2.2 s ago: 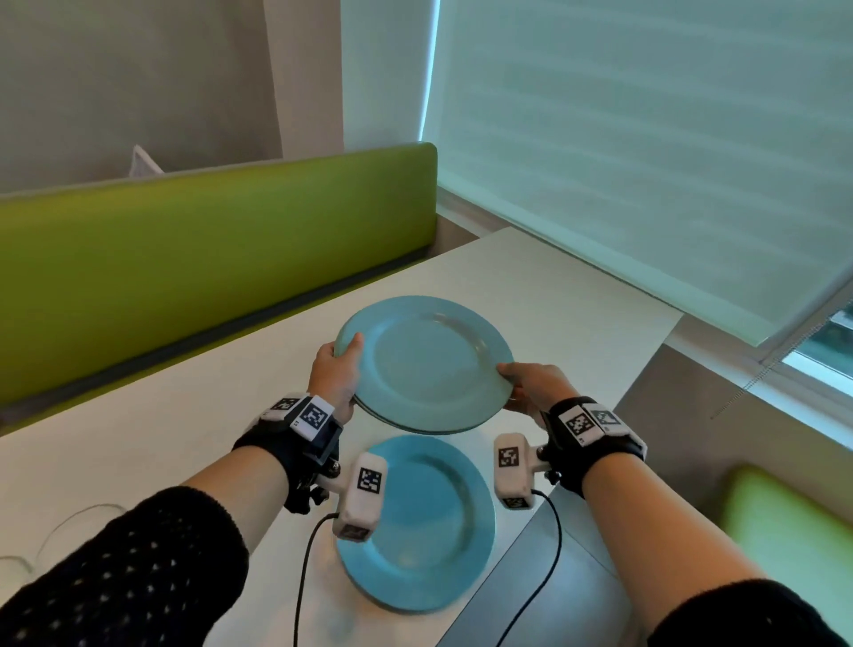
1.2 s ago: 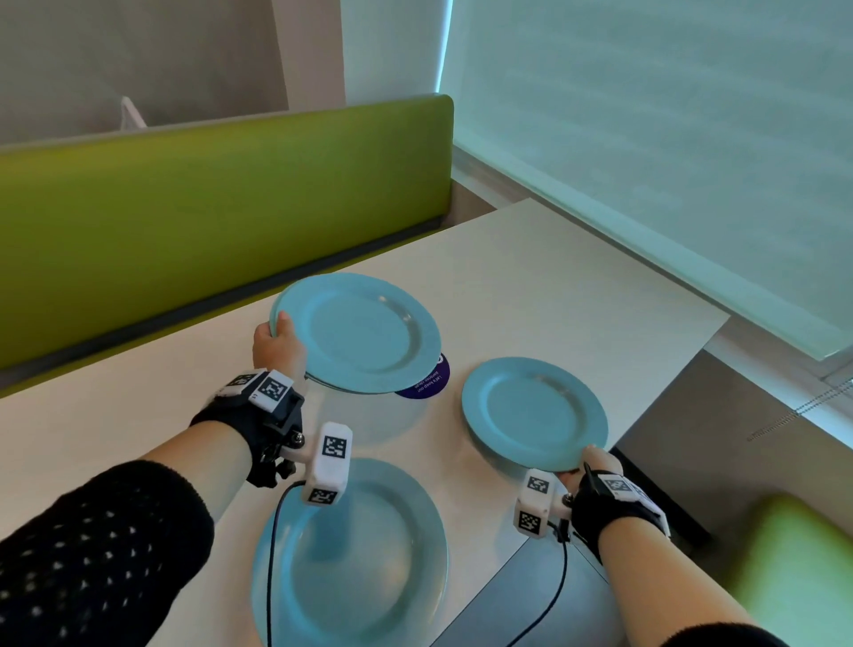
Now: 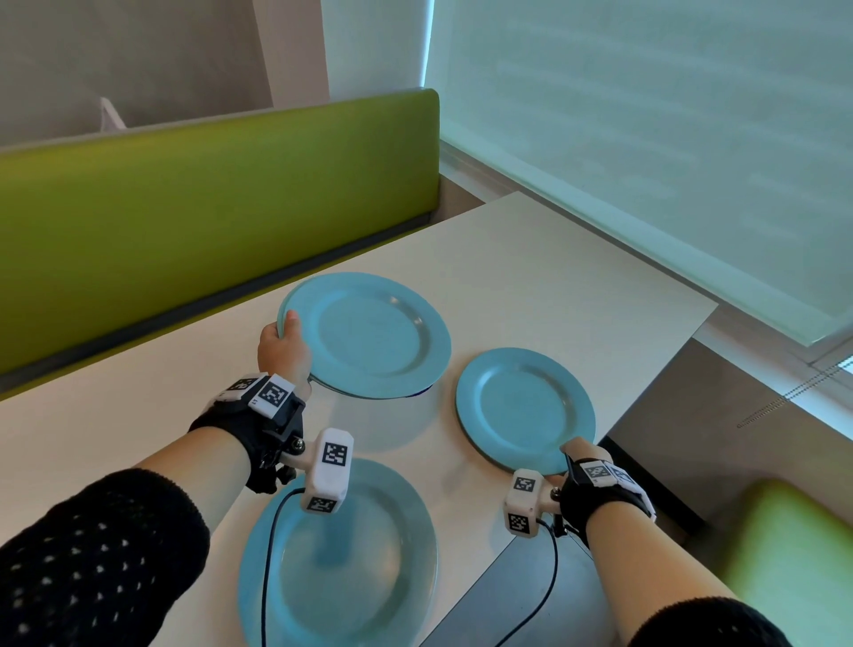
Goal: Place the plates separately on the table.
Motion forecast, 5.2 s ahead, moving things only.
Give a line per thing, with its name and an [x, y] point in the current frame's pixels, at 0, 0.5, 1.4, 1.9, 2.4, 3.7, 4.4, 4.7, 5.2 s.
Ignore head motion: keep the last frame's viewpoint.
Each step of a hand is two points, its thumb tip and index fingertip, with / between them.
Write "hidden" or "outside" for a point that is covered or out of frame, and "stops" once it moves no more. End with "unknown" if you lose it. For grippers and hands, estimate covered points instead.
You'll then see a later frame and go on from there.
light blue plate: [365, 335] [361, 339] [260, 402] [308, 359] [280, 377] [237, 369] [230, 370] stops
light blue plate: hidden hidden hidden [39, 384] [38, 366] [0, 377] [129, 369] [235, 397] [374, 311]
left hand: [288, 310]/[293, 324] [281, 316]/[289, 329] [44, 397]/[119, 400] outside outside outside outside/[11, 371] [100, 380]/[150, 376] [199, 327]/[217, 335]

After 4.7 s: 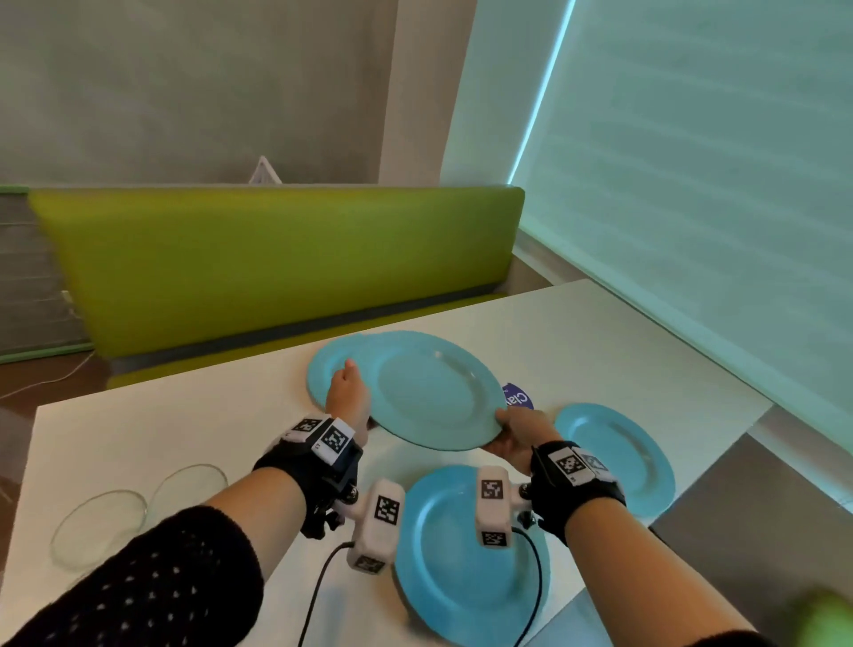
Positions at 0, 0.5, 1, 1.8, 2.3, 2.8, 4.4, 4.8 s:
light blue plate: [425, 390] [497, 353] [509, 349] [501, 345] [498, 340] stops
left hand: [345, 357]/[358, 364] [388, 337]/[396, 345] [384, 339]/[388, 344] [386, 340]/[388, 345] [384, 339]/[389, 343] [384, 337]/[387, 341] [355, 346]/[359, 350] [370, 347]/[376, 349]
right hand: [494, 416]/[482, 411] [542, 374]/[537, 371] [530, 361]/[534, 366] [520, 360]/[523, 368] [513, 358]/[518, 365] [514, 362]/[515, 367] [486, 368]/[480, 366] [493, 367]/[486, 369]

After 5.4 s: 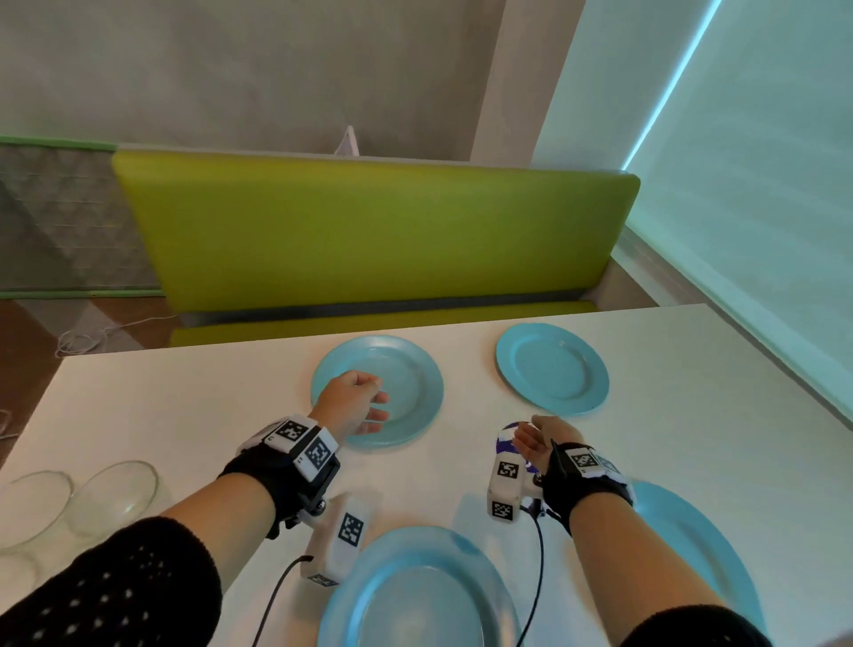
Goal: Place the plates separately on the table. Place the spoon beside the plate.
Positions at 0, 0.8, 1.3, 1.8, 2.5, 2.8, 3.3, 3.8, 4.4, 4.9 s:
bunch of gold cutlery: hidden hidden outside outside outside outside [276, 613] [388, 541] [403, 539] [418, 532]
gold spoon: hidden hidden hidden hidden hidden hidden hidden [485, 584] [523, 610] [517, 608]
left hand: [378, 377]/[382, 384] outside outside outside outside outside [284, 631]/outside [396, 551]/[398, 561] [409, 547]/[412, 557] [424, 543]/[427, 551]
right hand: [532, 423]/[523, 423] outside outside outside outside outside [299, 602]/[273, 633] [482, 570]/[480, 594] [530, 608]/[526, 615] [530, 601]/[525, 607]

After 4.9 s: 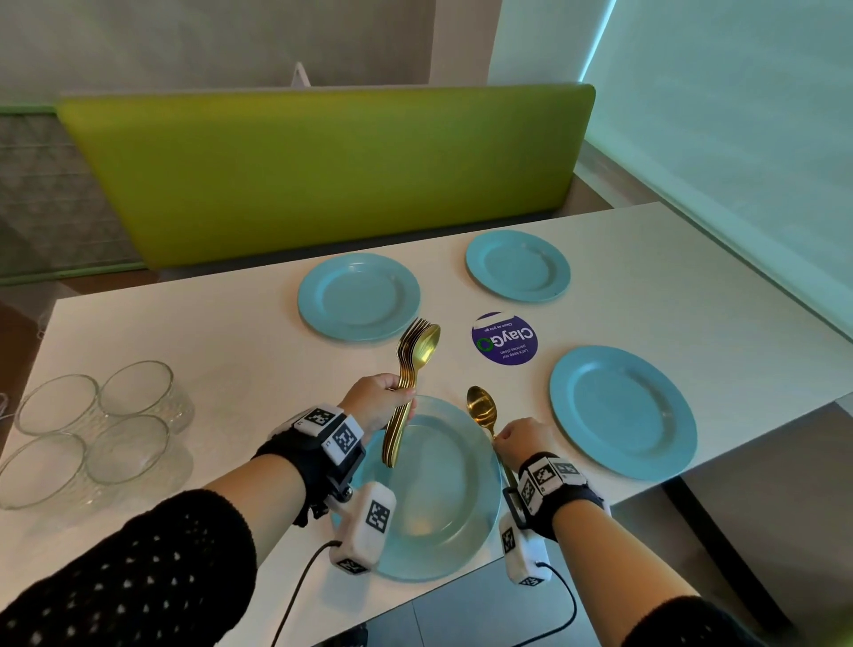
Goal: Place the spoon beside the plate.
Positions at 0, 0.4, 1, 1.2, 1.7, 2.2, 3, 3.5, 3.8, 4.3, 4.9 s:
bunch of gold cutlery: [405, 384] [403, 382] [404, 380] [408, 378] [422, 376] [435, 363] [534, 323] [533, 310] [531, 309] [538, 312] [544, 317]
gold spoon: hidden hidden hidden hidden hidden hidden [594, 315] [676, 361] stops
left hand: [412, 394]/[415, 396] [410, 390]/[413, 393] [411, 388]/[413, 391] [414, 387]/[417, 389] [428, 385]/[431, 386] [442, 372]/[443, 374] [539, 330]/[542, 334] [536, 318]/[542, 317] [534, 317]/[540, 316] [541, 320]/[547, 319] [549, 325]/[554, 325]
right hand: [506, 436]/[503, 445] [503, 435]/[502, 444] [497, 429]/[500, 440] [502, 433]/[499, 442] [503, 442]/[497, 445] [499, 418]/[503, 420] [579, 325]/[582, 334] [672, 364]/[673, 376] [678, 373]/[680, 387] [681, 377]/[678, 385] [688, 375]/[681, 383]

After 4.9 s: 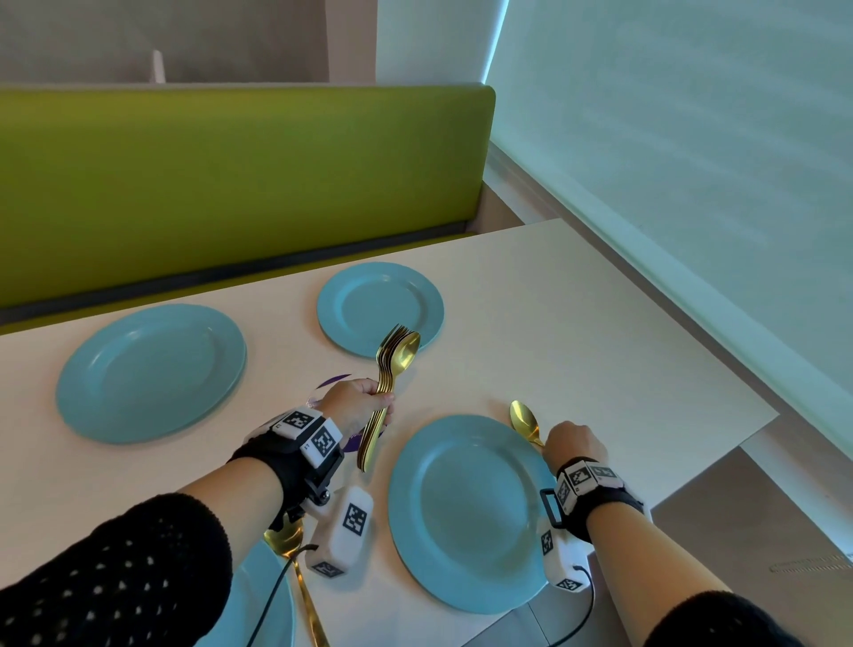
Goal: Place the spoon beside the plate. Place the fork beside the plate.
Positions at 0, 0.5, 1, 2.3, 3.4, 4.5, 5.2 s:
bunch of gold cutlery: [382, 391] [384, 389] [361, 408] [252, 330] [287, 312] [279, 326] [139, 432]
gold spoon: hidden hidden hidden [366, 337] [442, 289] [419, 289] [419, 289]
gold spoon: hidden hidden hidden hidden hidden [289, 317] [110, 458]
left hand: [391, 400]/[394, 402] [391, 398]/[393, 400] [368, 414]/[371, 421] [260, 339]/[261, 345] [295, 315]/[298, 318] [295, 336]/[291, 337] [153, 438]/[156, 454]
right hand: [563, 445]/[557, 453] [565, 446]/[557, 455] [417, 406]/[409, 396] [366, 336]/[368, 337] [452, 295]/[454, 304] [384, 296]/[387, 293] [162, 433]/[156, 432]

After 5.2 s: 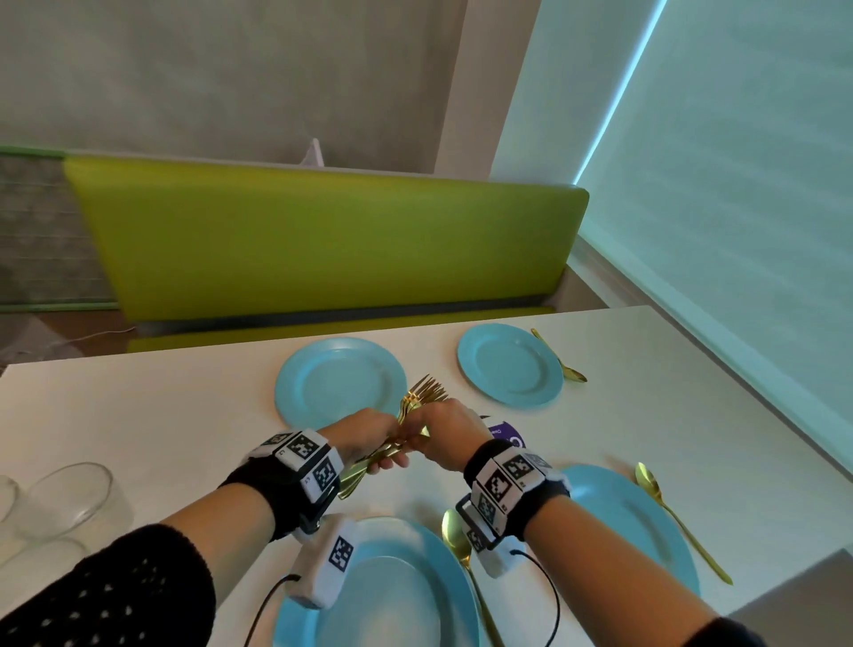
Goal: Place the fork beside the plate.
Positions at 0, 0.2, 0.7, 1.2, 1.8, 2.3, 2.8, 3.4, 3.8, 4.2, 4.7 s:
bunch of gold cutlery: [396, 431] [384, 422] [311, 369] [306, 364] [310, 362] [312, 363] [320, 365] [351, 365] [339, 360] [341, 358] [344, 355]
gold spoon: [396, 444] [381, 437] [390, 381] [412, 363] [404, 366] stops
gold fork: hidden hidden hidden hidden hidden hidden hidden [365, 386] [437, 358] [446, 373] [446, 370]
left hand: [403, 437]/[409, 449] [378, 427]/[391, 443] [313, 375]/[320, 380] [306, 363]/[316, 369] [310, 361]/[319, 365] [313, 364]/[321, 367] [320, 369]/[328, 370] [359, 373]/[367, 378] [342, 356]/[348, 365] [344, 355]/[351, 363] [346, 350]/[355, 360]
right hand: [412, 434]/[398, 434] [395, 429]/[379, 430] [405, 380]/[399, 387] [416, 369]/[425, 378] [410, 360]/[415, 371] [412, 375]/[418, 382] [408, 353]/[411, 365] [371, 373]/[363, 379] [437, 356]/[436, 360] [443, 363]/[457, 374] [447, 377]/[461, 374]

